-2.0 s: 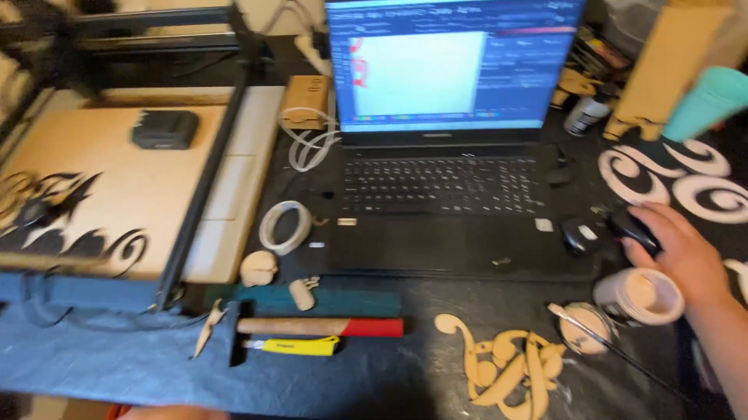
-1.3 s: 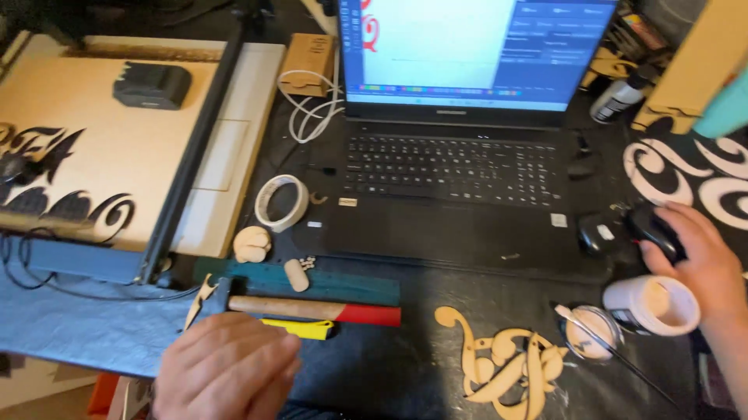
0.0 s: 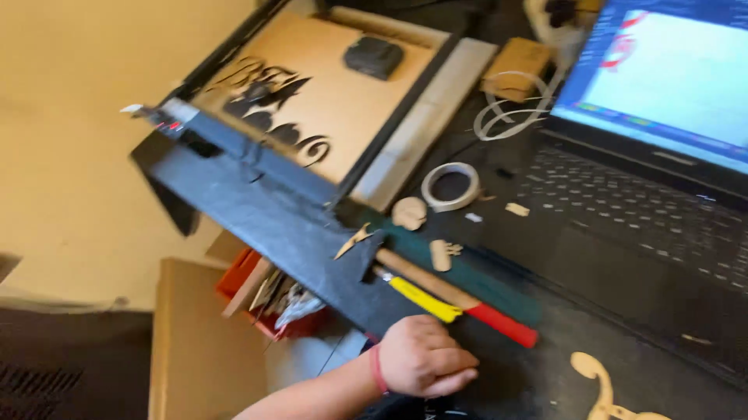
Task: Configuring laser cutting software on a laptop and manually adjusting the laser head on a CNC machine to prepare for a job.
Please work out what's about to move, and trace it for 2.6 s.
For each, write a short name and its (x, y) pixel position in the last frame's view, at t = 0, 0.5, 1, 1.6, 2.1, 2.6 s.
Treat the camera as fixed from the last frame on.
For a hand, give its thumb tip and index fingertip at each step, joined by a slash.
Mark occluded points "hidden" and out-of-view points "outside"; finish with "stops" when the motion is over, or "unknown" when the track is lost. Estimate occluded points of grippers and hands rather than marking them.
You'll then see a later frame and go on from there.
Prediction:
left hand: (477, 377)/(478, 366) (454, 378)/(454, 364) (374, 302)/(377, 293) (401, 315)/(402, 307) (404, 319)/(404, 312) (416, 340)/(417, 332)

